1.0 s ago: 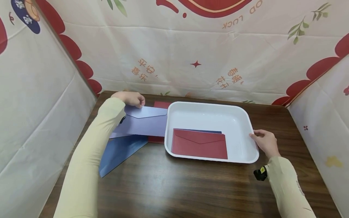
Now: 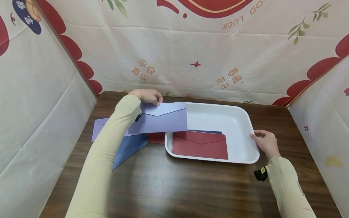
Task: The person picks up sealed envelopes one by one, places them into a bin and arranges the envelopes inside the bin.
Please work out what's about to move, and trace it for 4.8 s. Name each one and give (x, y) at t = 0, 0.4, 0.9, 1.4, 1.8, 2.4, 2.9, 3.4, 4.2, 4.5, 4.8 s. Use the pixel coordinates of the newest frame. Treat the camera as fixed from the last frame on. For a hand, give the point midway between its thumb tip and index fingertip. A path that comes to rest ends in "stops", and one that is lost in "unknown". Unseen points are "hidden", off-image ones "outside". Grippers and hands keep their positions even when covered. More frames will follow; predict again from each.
lavender envelope: (157, 118) (169, 119) (178, 123) (186, 125) (193, 128) (200, 133) (200, 136) (200, 142) stops
left hand: (164, 104) (175, 106) (185, 109) (193, 111) (199, 114) (207, 120) (208, 124) (207, 129) (206, 132) stops

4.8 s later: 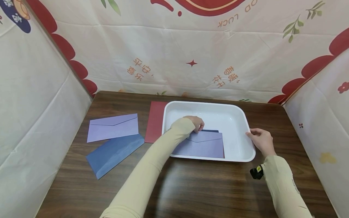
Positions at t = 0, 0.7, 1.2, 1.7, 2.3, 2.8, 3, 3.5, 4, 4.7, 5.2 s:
left hand: (203, 131) (202, 132) (202, 133) (204, 133) (201, 125) (183, 114) (173, 110) (161, 114) (163, 127) stops

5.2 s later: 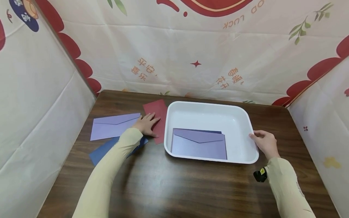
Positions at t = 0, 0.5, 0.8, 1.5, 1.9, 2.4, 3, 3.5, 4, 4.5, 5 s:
dark red envelope: (158, 121) (156, 121) (155, 120) (153, 122) (153, 123) (154, 123) (152, 124) (152, 123) (152, 122) (153, 121) (151, 119)
left hand: (165, 126) (165, 126) (165, 125) (164, 127) (164, 128) (163, 127) (161, 122) (158, 117) (159, 118) (158, 117) (156, 112)

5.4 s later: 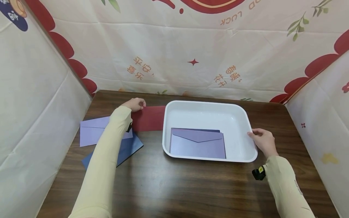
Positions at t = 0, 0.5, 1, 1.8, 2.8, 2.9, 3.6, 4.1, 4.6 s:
dark red envelope: (145, 119) (142, 112) (138, 108) (138, 108) (156, 111) (159, 112) (183, 121) (193, 125) (200, 129)
left hand: (149, 107) (148, 101) (143, 96) (145, 95) (163, 98) (165, 98) (189, 107) (199, 111) (207, 115)

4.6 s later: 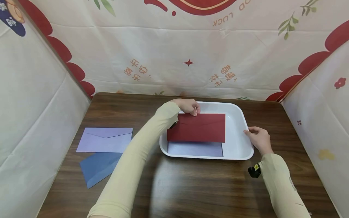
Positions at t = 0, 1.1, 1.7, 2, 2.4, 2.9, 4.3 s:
dark red envelope: (196, 128) (195, 139) (195, 142) stops
left hand: (202, 115) (203, 126) (201, 130) (201, 131) (200, 130) (200, 130) (133, 118)

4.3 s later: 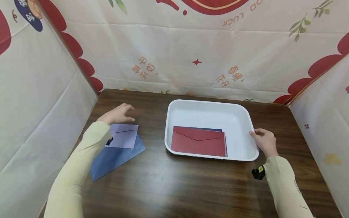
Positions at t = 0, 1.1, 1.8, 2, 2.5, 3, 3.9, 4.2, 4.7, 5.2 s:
lavender envelope: (115, 136) (114, 134) (130, 132) (132, 132) (133, 131) (134, 132) (135, 132) (135, 132) (134, 130) (134, 129)
blue envelope: (115, 155) (117, 153) (132, 152) (135, 151) stops
left hand: (140, 115) (127, 134) (142, 132) (145, 132) (144, 126) (144, 125) (144, 125) (144, 124) (144, 121) (143, 118)

